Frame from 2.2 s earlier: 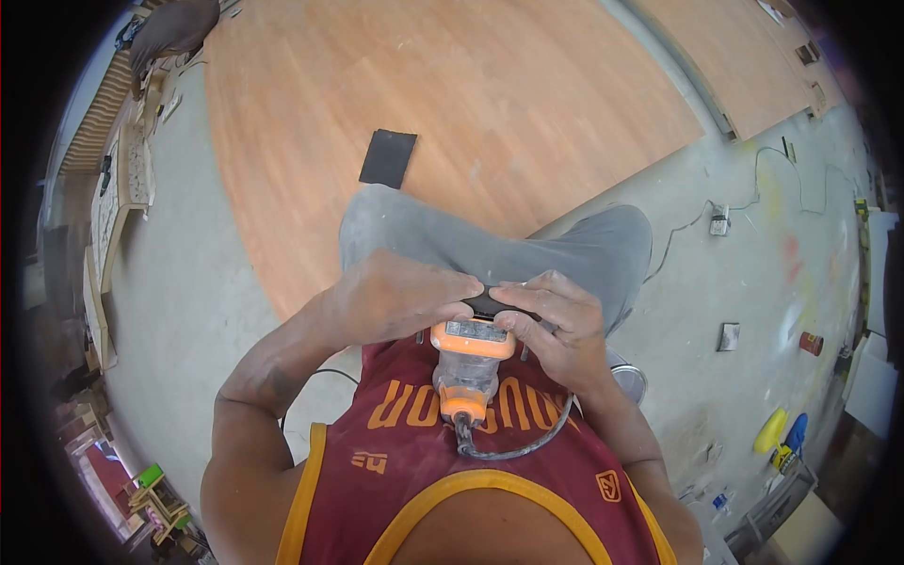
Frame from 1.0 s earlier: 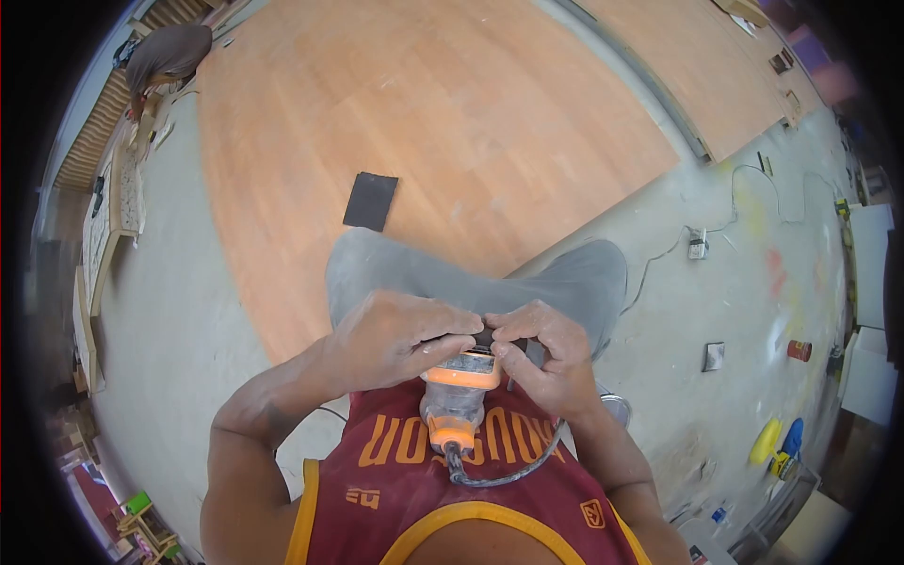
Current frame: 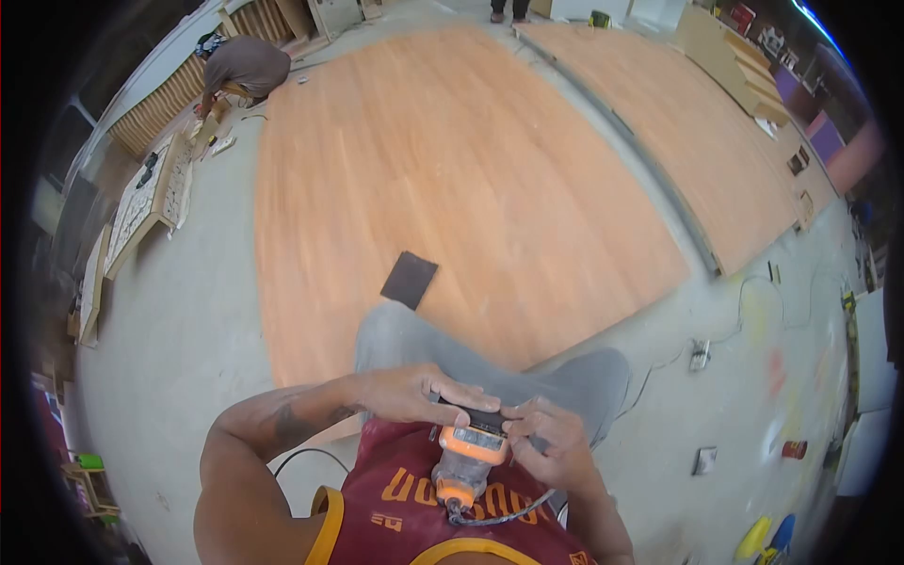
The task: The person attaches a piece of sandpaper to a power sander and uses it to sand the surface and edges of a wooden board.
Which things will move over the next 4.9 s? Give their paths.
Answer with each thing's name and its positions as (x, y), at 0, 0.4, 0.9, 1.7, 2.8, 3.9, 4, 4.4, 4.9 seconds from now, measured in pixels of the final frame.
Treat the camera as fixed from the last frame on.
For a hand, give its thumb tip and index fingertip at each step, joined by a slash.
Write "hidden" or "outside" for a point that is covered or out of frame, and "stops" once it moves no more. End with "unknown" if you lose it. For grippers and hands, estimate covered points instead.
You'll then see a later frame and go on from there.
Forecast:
orange and grey power sander with sandpaper: (468, 458) (464, 460) (457, 458) (487, 449) (488, 462) (494, 439) (497, 437) (494, 429) (493, 416)
left hand: (466, 417)/(495, 401) (470, 415)/(493, 404) (479, 404)/(498, 402) (503, 410)/(511, 404) (506, 427)/(510, 414) (494, 406)/(501, 383) (498, 431)/(511, 379) (491, 456)/(510, 386) (497, 444)/(512, 381)
right hand: (514, 435)/(514, 427) (508, 429)/(508, 423) (500, 430)/(495, 424) (505, 443)/(511, 396) (515, 430)/(516, 401) (534, 417)/(531, 389) (534, 414)/(531, 385) (528, 405)/(521, 377) (526, 398)/(519, 369)

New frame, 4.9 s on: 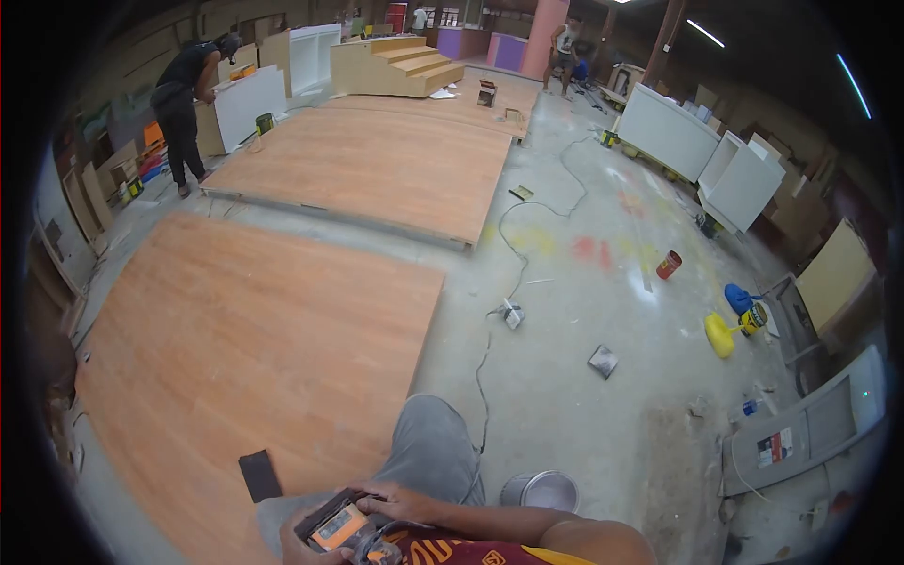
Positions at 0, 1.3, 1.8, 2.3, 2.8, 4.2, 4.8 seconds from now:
orange and grey power sander with sandpaper: (346, 531) (345, 521) (353, 542) (359, 544) (348, 539) (357, 489) (379, 468)
open silver paint can: (540, 494) (540, 494) (540, 494) (540, 494) (540, 494) (547, 518) (559, 518)
left hand: (353, 549)/(331, 501) (361, 550)/(345, 503) (345, 551)/(329, 510) (322, 522)/(333, 513) (356, 559)/(328, 510) (321, 475)/(345, 466) (355, 453)/(373, 441)
right hand: (358, 500)/(339, 486) (363, 505)/(345, 489) (363, 509)/(341, 497) (364, 512)/(343, 500) (356, 504)/(336, 492) (528, 500)/(520, 498) (484, 455)/(466, 437)

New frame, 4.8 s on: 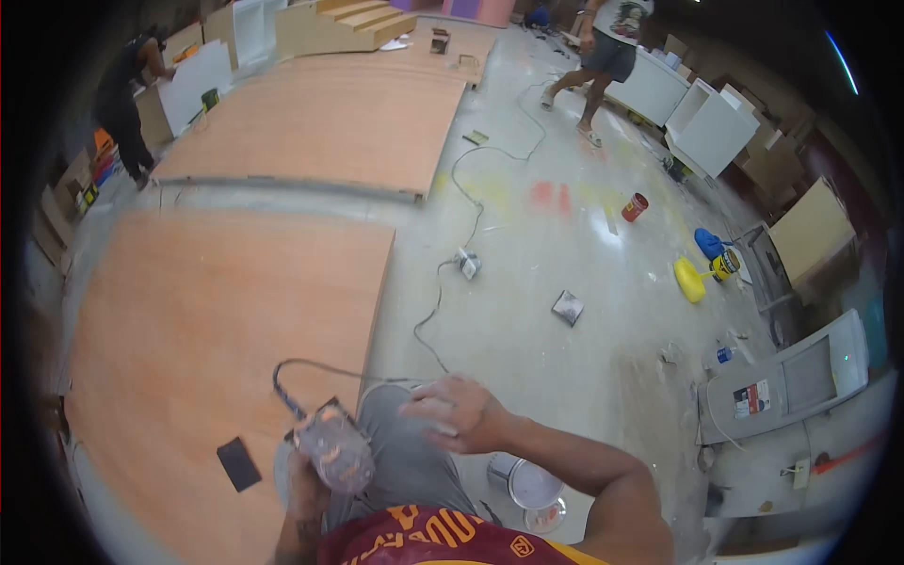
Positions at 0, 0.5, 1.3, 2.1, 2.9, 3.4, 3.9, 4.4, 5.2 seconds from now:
orange and grey power sander with sandpaper: (332, 448) (323, 484) (314, 499) (353, 510) (388, 461) (459, 393) (473, 343) (504, 323) (420, 289)
left hand: (306, 436)/(323, 420) (321, 466)/(345, 455) (303, 440)/(305, 425) (328, 451)/(307, 405) (328, 451)/(315, 403) (319, 439)/(298, 418) (340, 348)/(321, 327) (381, 306)/(368, 271) (380, 251)/(377, 240)
right hand: (431, 428)/(409, 411) (332, 518)/(310, 526) (332, 529)/(302, 514) (368, 532)/(341, 515) (395, 481)/(387, 447) (463, 412)/(452, 376) (474, 356)/(471, 325) (510, 332)/(517, 305) (433, 290)/(431, 292)

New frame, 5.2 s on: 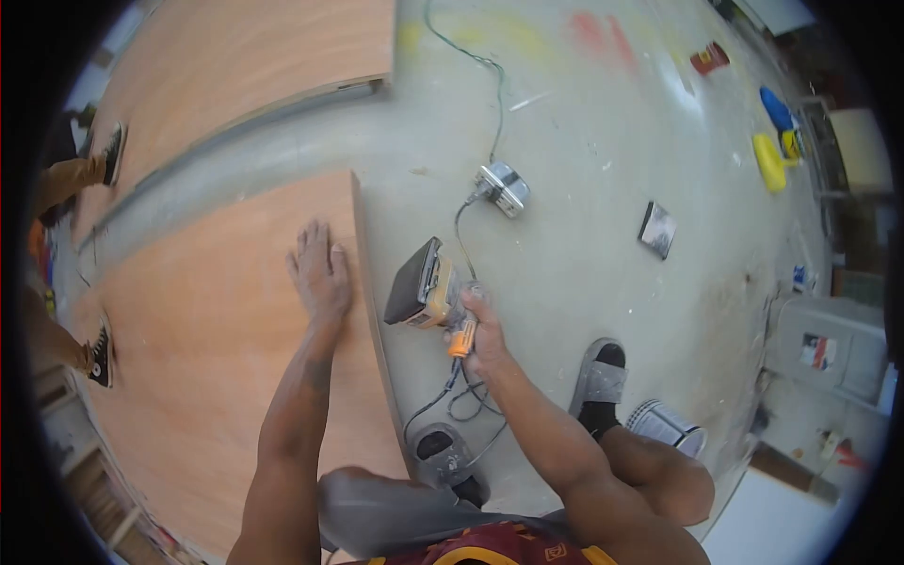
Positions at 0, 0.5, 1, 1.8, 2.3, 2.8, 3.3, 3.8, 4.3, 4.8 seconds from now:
orange and grey power sander with sandpaper: (435, 292) (423, 231) (504, 169) (480, 230) (386, 231) (382, 189) (381, 179) (387, 204) (385, 186) (384, 195)
left hand: (337, 246)/(324, 221) (334, 260)/(309, 243) (333, 259)/(305, 244) (329, 253)/(297, 239) (312, 217)/(293, 198) stops
right hand: (461, 294)/(456, 286) (445, 222)/(448, 209) (519, 172)/(516, 161) (502, 240)/(483, 235) (394, 239)/(413, 197) (389, 198)/(405, 165) (390, 190)/(402, 155) (393, 205)/(407, 172) (392, 188)/(403, 164) (392, 200)/(403, 166)

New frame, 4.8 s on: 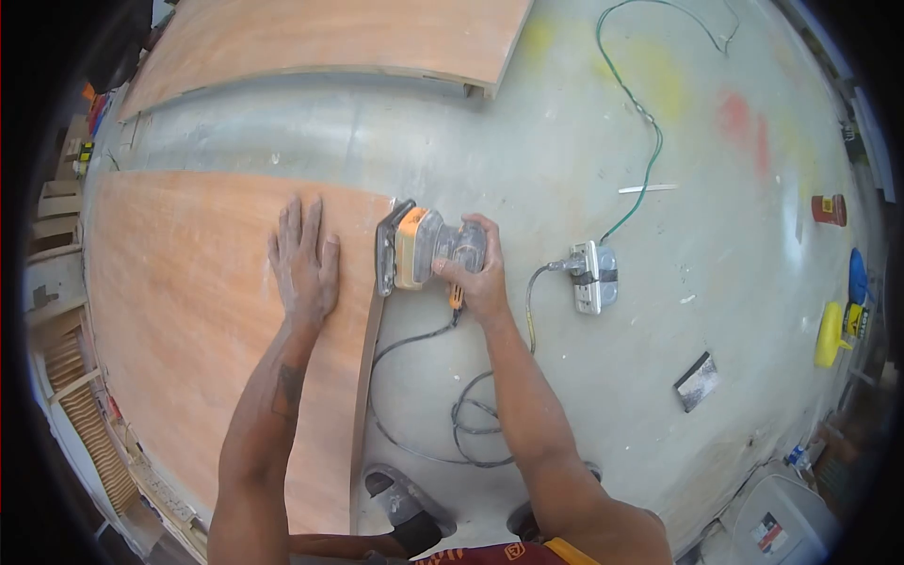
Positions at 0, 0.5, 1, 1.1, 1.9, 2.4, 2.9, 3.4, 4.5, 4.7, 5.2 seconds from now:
orange and grey power sander with sandpaper: (428, 247) (414, 303) (405, 320) (401, 341) (409, 313) (411, 300) (405, 339) (396, 378) (396, 374) (413, 316) (405, 363)
right hand: (433, 261)/(466, 215) (418, 316)/(451, 272) (411, 334)/(446, 286) (407, 356)/(440, 304) (411, 351)/(442, 297) (410, 331)/(447, 274) (407, 365)/(438, 313) (399, 404)/(425, 349) (402, 395)/(428, 346) (415, 336)/(447, 285) (407, 378)/(434, 331)

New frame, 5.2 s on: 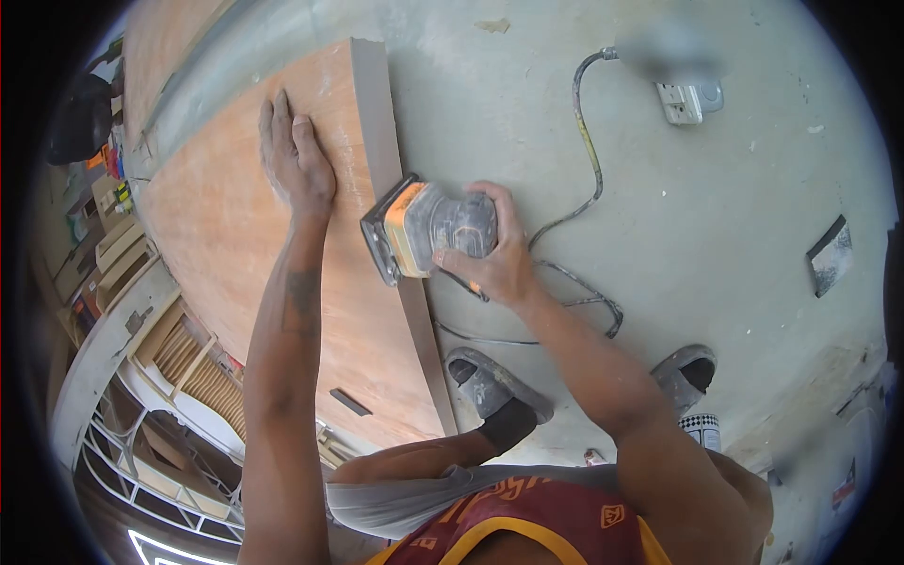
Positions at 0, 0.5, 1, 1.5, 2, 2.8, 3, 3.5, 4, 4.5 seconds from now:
orange and grey power sander with sandpaper: (428, 229) (405, 92) (394, 67) (432, 264) (418, 207) (424, 271) (430, 293) (434, 315) (436, 287) (433, 268)
right hand: (431, 248)/(466, 177) (415, 118)/(454, 51) (403, 93)/(445, 18) (446, 285)/(464, 223) (430, 238)/(457, 173) (443, 306)/(456, 246) (449, 326)/(459, 269) (456, 340)/(457, 291) (454, 318)/(461, 263) (446, 298)/(461, 239)

